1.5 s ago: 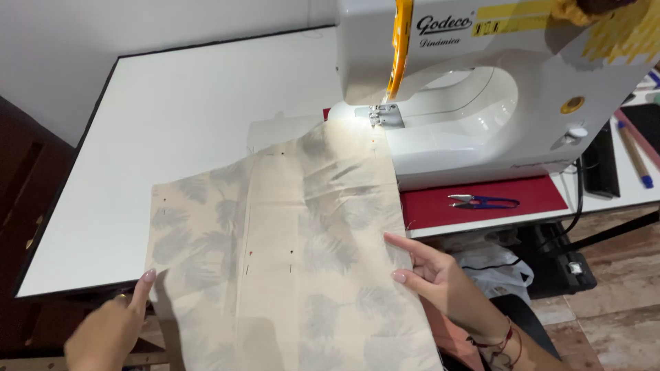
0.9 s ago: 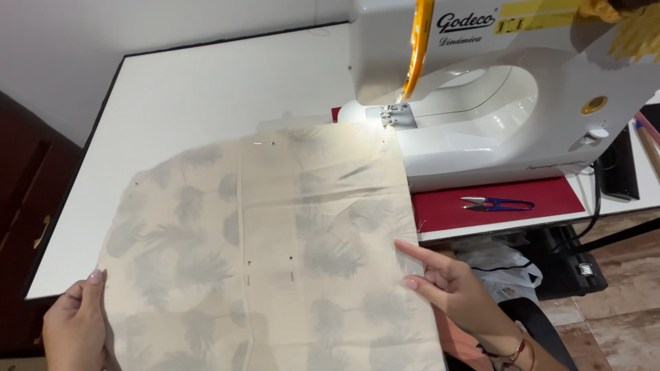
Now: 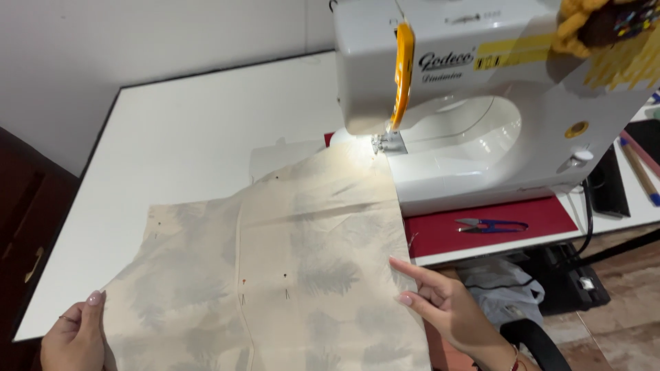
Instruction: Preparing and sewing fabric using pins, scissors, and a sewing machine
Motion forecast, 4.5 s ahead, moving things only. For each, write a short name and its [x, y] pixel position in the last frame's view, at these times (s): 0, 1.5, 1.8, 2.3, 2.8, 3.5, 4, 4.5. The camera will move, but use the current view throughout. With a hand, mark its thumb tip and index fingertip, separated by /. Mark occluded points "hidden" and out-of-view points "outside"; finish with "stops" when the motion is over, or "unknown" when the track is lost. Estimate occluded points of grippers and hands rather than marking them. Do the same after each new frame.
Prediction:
cream leaf-print fabric: [268, 273] [266, 259] [264, 250] [262, 247] [263, 242] [262, 239] stops
dark-headed sewing pin: hidden [301, 354] [298, 332] [294, 338] [292, 336] stops
small-headed sewing pin: hidden hidden hidden [391, 303] [391, 294] [392, 286] [394, 280] [396, 276]
left hand: [97, 293]/[108, 311] [102, 260]/[115, 281] [103, 256]/[115, 275] [100, 245]/[111, 261] [103, 236]/[114, 259] [106, 225]/[118, 244] [106, 214]/[118, 234] [110, 208]/[118, 233]
right hand: [402, 295]/[392, 258] [394, 265]/[388, 231] [396, 263]/[390, 227] [395, 260]/[389, 225] [394, 260]/[389, 224] [396, 258]/[390, 222] stops

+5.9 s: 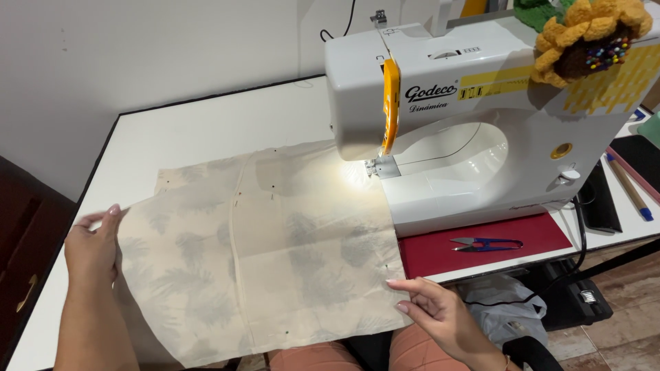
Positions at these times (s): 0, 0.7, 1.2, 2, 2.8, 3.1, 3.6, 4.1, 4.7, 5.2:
cream leaf-print fabric: [260, 244] [260, 235] [259, 229] [259, 223] [255, 214] [255, 213] [255, 209] [252, 204] [252, 202] [251, 196]
dark-headed sewing pin: [282, 333] [280, 320] [275, 308] [274, 294] [262, 279] [264, 276] [262, 266] [261, 254] [260, 243] [259, 231]
small-headed sewing pin: [386, 263] [385, 258] [383, 247] [379, 230] [372, 214] [373, 211] [370, 203] [368, 195] hidden hidden
left hand: [117, 205]/[112, 220] [122, 233]/[119, 210] [118, 240]/[119, 227] [124, 268]/[124, 235] [115, 267]/[119, 238] [120, 277]/[119, 238] [119, 270]/[115, 231] [123, 261]/[120, 234] [128, 254]/[121, 222] [127, 240]/[120, 212]
right hand: [399, 306]/[387, 284] [400, 301]/[387, 276] [398, 297]/[386, 271] [399, 285]/[388, 259] [396, 272]/[386, 247] [398, 265]/[383, 245] [398, 255]/[384, 236] [394, 246]/[381, 230] [389, 238]/[377, 219] [391, 234]/[381, 217]

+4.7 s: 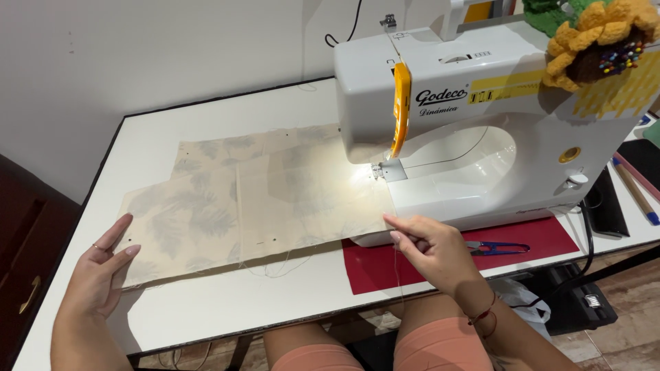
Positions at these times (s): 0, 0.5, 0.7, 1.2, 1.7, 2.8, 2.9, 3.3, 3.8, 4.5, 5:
cream leaf-print fabric: [260, 200] [259, 194] [261, 191] [261, 189] [261, 182] [259, 176] stops
dark-headed sewing pin: [267, 241] [266, 229] [267, 226] [268, 218] [268, 209] [266, 201] [267, 204] [265, 199] stops
left hand: [136, 251]/[129, 220] [135, 237]/[129, 210] [136, 233]/[129, 207] [147, 225]/[134, 202] [149, 216]/[144, 197] [138, 217]/[130, 197] [136, 217]/[128, 197] [143, 212]/[133, 194] stops
right hand: [395, 237]/[384, 217] [397, 233]/[387, 215] [395, 234]/[387, 214] [387, 223]/[383, 209] [383, 221]/[378, 198] [388, 222]/[388, 198] [399, 218]/[401, 195] [521, 198]/[554, 169] [543, 201]/[573, 176] [549, 195]/[566, 176] [553, 198]/[570, 179]

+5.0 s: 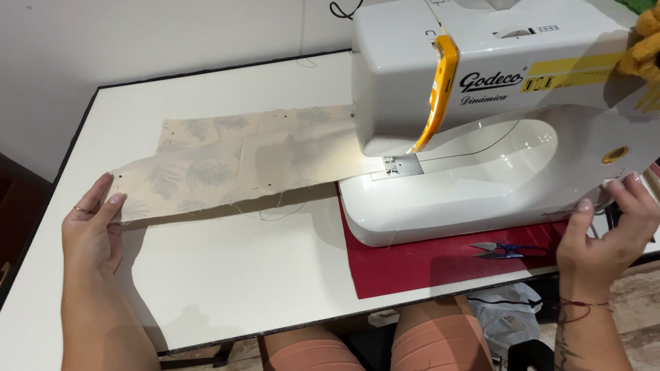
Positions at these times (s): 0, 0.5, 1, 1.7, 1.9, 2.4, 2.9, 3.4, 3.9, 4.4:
cream leaf-print fabric: [256, 160] [255, 160] [253, 156] [236, 162] [239, 164] [237, 171] [206, 171] [186, 189] [175, 198] [166, 201]
blue thread snips: [509, 250] [509, 250] [509, 250] [509, 250] [509, 250] [509, 250] [509, 250] [520, 258] [331, 212] [312, 222]
dark-headed sewing pin: [265, 185] [265, 189] [263, 179] [264, 190] [264, 192] [230, 203] [197, 213] [164, 223] [162, 239] [158, 242]
left hand: [122, 198]/[109, 178] [122, 199]/[111, 179] [125, 198]/[110, 176] [340, 200]/[329, 177] [343, 152]/[356, 185] [371, 118]/[349, 146] [229, 128]/[229, 123] [264, 164]/[260, 162] [281, 190]/[270, 178] [280, 183]/[267, 171]
right hand: [590, 203]/[614, 183] [594, 203]/[634, 176] [588, 199]/[627, 173] [428, 134]/[447, 138] [424, 123]/[438, 119] [431, 112]/[445, 79] [507, 235]/[489, 233] [534, 263]/[523, 250] [334, 215]/[353, 206] [317, 212]/[337, 215]

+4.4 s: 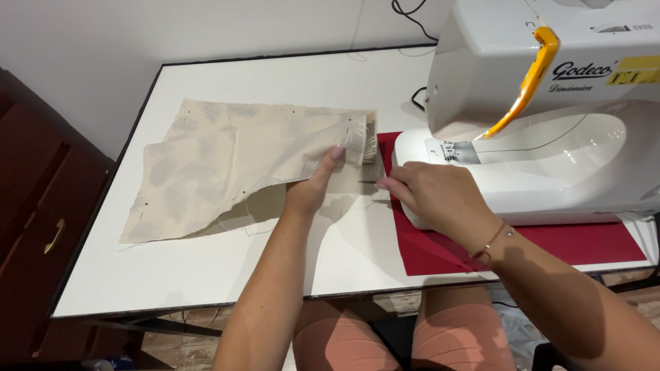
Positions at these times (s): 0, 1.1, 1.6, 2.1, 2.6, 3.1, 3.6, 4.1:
cream leaf-print fabric: [245, 160] [259, 171] [257, 189] [246, 185] [240, 186] [232, 183] stops
blue thread snips: [386, 183] [515, 248] [518, 238] hidden hidden hidden hidden [519, 239]
dark-headed sewing pin: [238, 195] [259, 220] [254, 259] [246, 259] [273, 263] [251, 264] [288, 247] [290, 239]
left hand: [345, 154]/[327, 146] [353, 270]/[357, 270] [178, 230]/[169, 202] [179, 232]/[170, 206] [170, 262]/[154, 237] [238, 289]/[237, 259] [235, 286]/[235, 261] [304, 290]/[296, 253]
right hand: [383, 179]/[395, 187] [511, 257]/[518, 245] [538, 243]/[529, 233] [321, 160]/[322, 152] [296, 154]/[310, 130] [264, 268]/[267, 261] [301, 246]/[304, 241] [356, 228]/[359, 217]

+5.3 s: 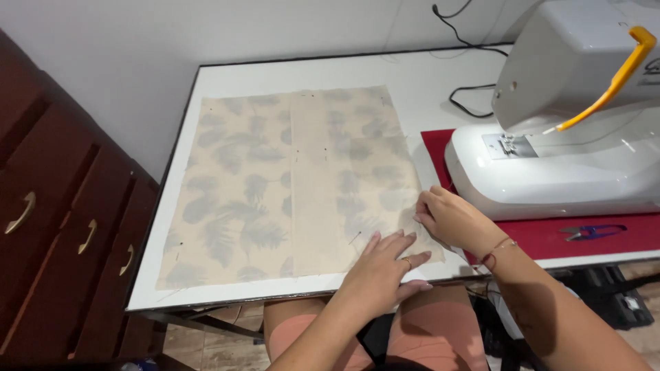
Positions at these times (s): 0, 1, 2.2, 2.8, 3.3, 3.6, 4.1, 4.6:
dark-headed sewing pin: [356, 237] [356, 237] hidden [366, 222] [376, 226] [383, 218] [394, 205] [402, 210]
small-headed sewing pin: [423, 209] [387, 200] [385, 228] [379, 218] [394, 217] [394, 214] [405, 208] [410, 211]
left hand: [428, 286]/[429, 254] [428, 289]/[424, 269] [367, 236]/[357, 229] [365, 224]/[362, 224] [377, 234]/[373, 225] [380, 228]/[377, 228] [401, 210]/[390, 198] [411, 224]/[399, 204]
right hand: [417, 215]/[422, 215] [389, 195]/[394, 192] [393, 232]/[395, 226] [382, 218]/[377, 212] [393, 212]/[391, 207] [395, 216]/[392, 208] [402, 211]/[403, 206] [407, 211]/[408, 210]

